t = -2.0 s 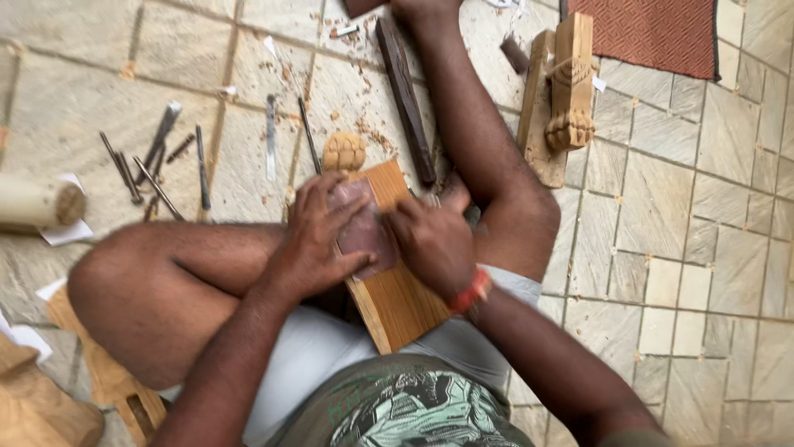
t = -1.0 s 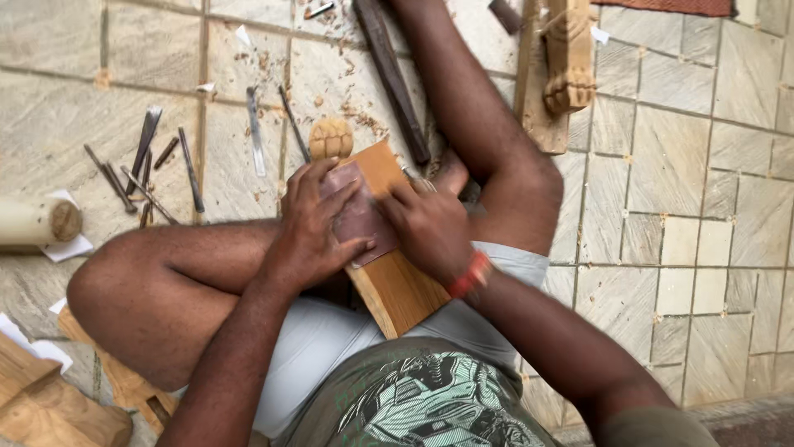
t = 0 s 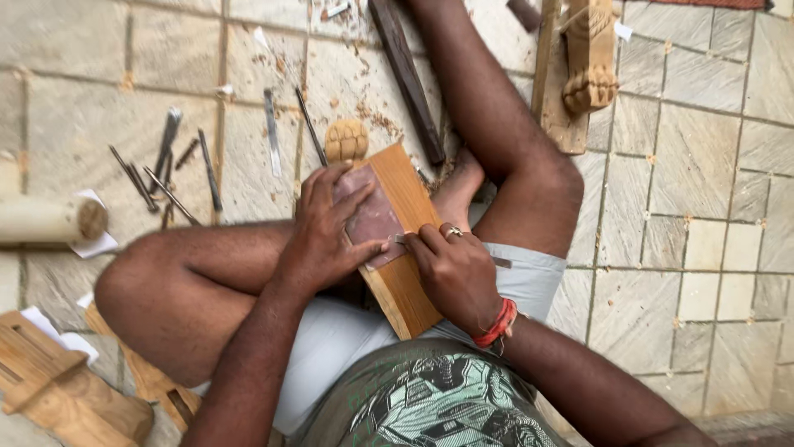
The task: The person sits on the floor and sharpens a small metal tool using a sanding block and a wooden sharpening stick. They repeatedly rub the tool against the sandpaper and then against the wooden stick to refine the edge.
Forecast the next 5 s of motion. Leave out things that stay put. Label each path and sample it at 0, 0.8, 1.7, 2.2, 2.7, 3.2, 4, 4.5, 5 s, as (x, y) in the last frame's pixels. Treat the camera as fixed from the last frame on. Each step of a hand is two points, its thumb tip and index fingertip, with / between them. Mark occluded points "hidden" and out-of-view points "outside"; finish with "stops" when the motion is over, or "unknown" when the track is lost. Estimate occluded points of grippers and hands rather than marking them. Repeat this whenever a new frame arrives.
small flat metal chisel: (449, 251) (455, 242) (429, 180) (429, 223) (418, 251) (424, 233) (419, 234) (414, 226) (412, 207)
wooden sanding block with sandpaper: (392, 241) (390, 244) (401, 256) (393, 259) (390, 258) (390, 258) (384, 255) (387, 256) (392, 257)
left hand: (383, 253)/(369, 187) (380, 254)/(365, 190) (379, 255)/(363, 180) (377, 226)/(354, 183) (418, 263)/(415, 243) (390, 244)/(376, 227) (376, 267)/(375, 230) (375, 258)/(333, 216) (377, 259)/(325, 221)
right hand: (406, 236)/(399, 226) (408, 238)/(396, 226) (395, 186)/(393, 182) (438, 216)/(424, 215) (430, 247)/(414, 245) (421, 243)/(413, 230) (436, 250)/(397, 225) (441, 239)/(391, 218) (443, 244)/(396, 217)

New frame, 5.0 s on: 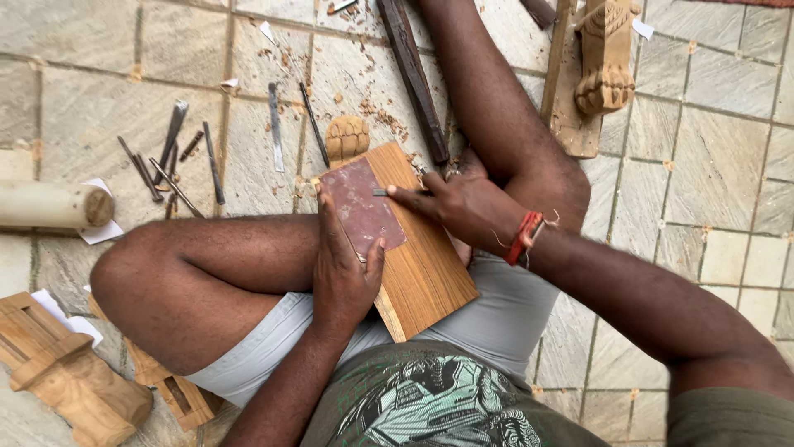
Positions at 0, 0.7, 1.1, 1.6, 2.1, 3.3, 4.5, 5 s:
small flat metal chisel: (419, 192) (428, 199) (430, 196) (420, 184) (440, 217) (432, 201) (411, 125) (420, 199)
left hand: (381, 243)/(327, 202) (379, 243)/(354, 200) (384, 245)/(361, 203) (387, 243)/(364, 199) (389, 243)/(366, 200) (386, 240)/(364, 197) (379, 234)/(354, 190) (385, 228)/(345, 180)
right hand: (450, 233)/(403, 202) (445, 222)/(400, 202) (454, 221)/(407, 204) (442, 212)/(405, 182) (455, 228)/(413, 200) (446, 220)/(408, 188) (447, 154)/(382, 121) (431, 216)/(416, 196)

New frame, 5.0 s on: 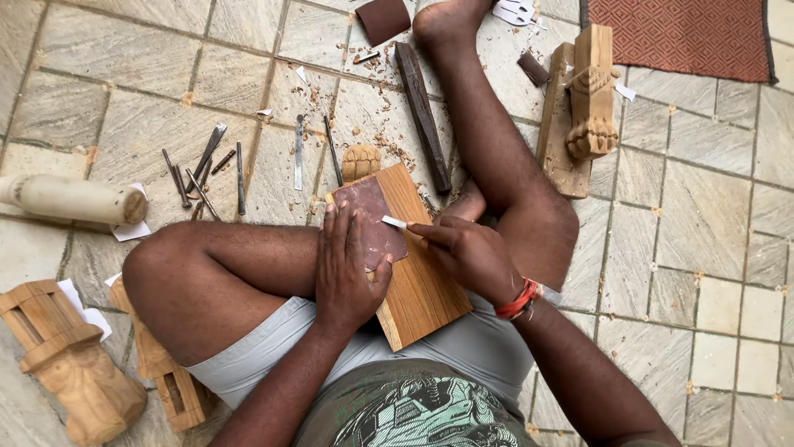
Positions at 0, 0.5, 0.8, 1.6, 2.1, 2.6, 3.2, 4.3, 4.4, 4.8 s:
small flat metal chisel: (419, 231) (418, 223) (424, 215) (432, 218) (417, 194) (429, 257) (431, 273) stops
left hand: (387, 257)/(356, 209) (386, 252)/(359, 208) (385, 253)/(360, 208) (386, 256)/(361, 211) (389, 262)/(364, 217) (383, 264)/(386, 239) (392, 278)/(395, 243) (407, 282)/(397, 257) (411, 285)/(392, 260) (414, 284)/(395, 268)
right hand: (428, 246)/(416, 228) (412, 234)/(403, 227) (401, 212)/(392, 208) (410, 226)/(402, 222) (400, 197)/(395, 195) (417, 265)/(410, 249) (421, 288)/(415, 272) stops

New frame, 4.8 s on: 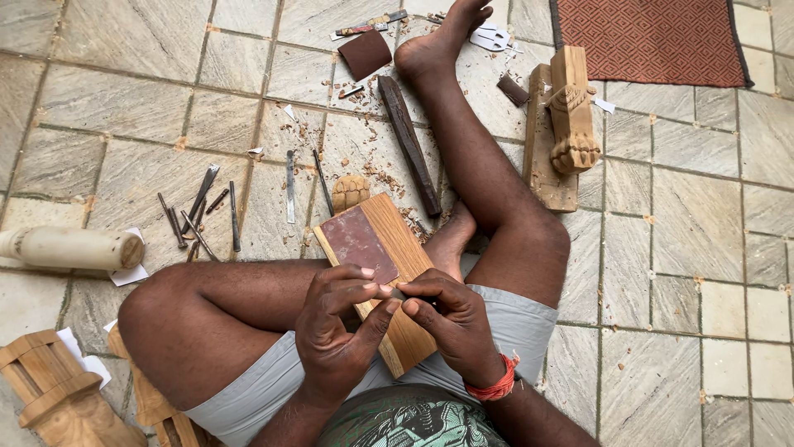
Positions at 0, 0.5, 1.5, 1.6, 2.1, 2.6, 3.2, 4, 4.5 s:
small flat metal chisel: (417, 297) (415, 296) (417, 297) (416, 296) (416, 271) (396, 260) (398, 277) (400, 282) (399, 267)
left hand: (395, 307)/(374, 291) (399, 308)/(378, 287) (396, 308)/(362, 267) (397, 308)/(363, 268) (353, 282)/(333, 252) (356, 295)/(325, 261) (361, 297)/(334, 260) (364, 307)/(335, 266) (348, 300)/(323, 272)
right hand: (408, 306)/(401, 291) (409, 305)/(401, 290) (411, 307)/(404, 292) (411, 307)/(403, 292) (406, 281)/(396, 271) (371, 279)/(366, 273) (351, 275)/(352, 267) (367, 284)/(367, 279) (383, 272)/(375, 264)

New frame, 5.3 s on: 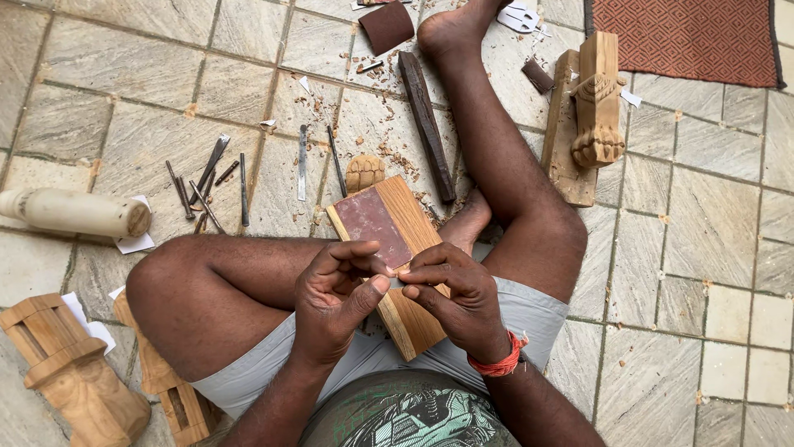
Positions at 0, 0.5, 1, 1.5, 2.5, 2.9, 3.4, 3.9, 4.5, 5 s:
small flat metal chisel: (417, 286) (417, 288) (416, 287) (421, 280) (437, 274) stops
left hand: (382, 283)/(376, 249) (379, 281)/(374, 251) (382, 288)/(378, 256) (397, 291)/(377, 277) (415, 284)/(383, 245) stops
right hand: (406, 291)/(405, 276) (407, 294)/(403, 280) (407, 295)/(403, 280) (411, 289)/(407, 273) (426, 282)/(421, 265) stops

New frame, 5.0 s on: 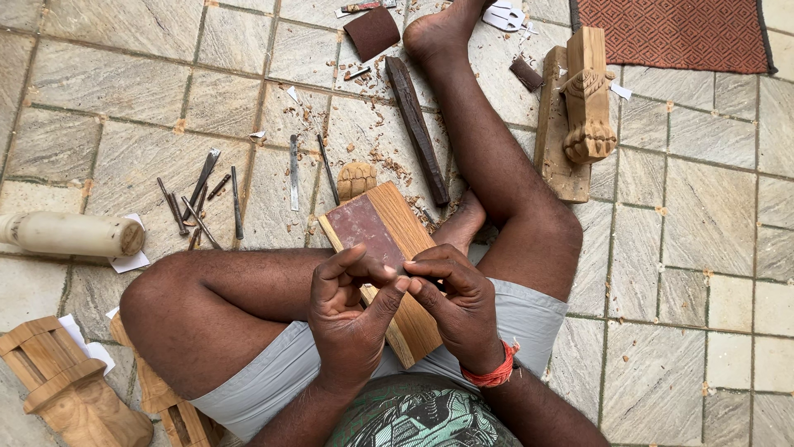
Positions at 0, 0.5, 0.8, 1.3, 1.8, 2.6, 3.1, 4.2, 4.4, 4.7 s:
small flat metal chisel: (422, 276) (529, 232) (515, 257) (509, 239) (488, 259) (423, 225) (418, 237) (342, 134) (346, 142) (351, 148)
wooden sanding block with sandpaper: (393, 273) (393, 273) (393, 273) (402, 280) (398, 276) (182, 49) (203, 62) stops
long dark wooden stick: (417, 130) (417, 130) (417, 130) (417, 130) (417, 130) (417, 130) (417, 130) (401, 125) (411, 114) (367, 103)
left hand: (400, 289)/(364, 249) (388, 298)/(384, 275) (429, 298)/(431, 274) (383, 300)/(375, 302) (398, 304)/(396, 289) (204, 104)/(176, 112) (205, 125)/(207, 127) (354, 165)/(346, 157) (358, 167)/(351, 157) (360, 170)/(355, 159)
right hand: (411, 285)/(405, 268) (524, 233)/(525, 219) (515, 274)/(500, 260) (505, 244)/(504, 224) (482, 259)/(475, 244) (438, 244)/(430, 226) (434, 240)/(422, 228) (412, 176)/(425, 133) (419, 160)/(440, 127) (418, 145)/(407, 87)

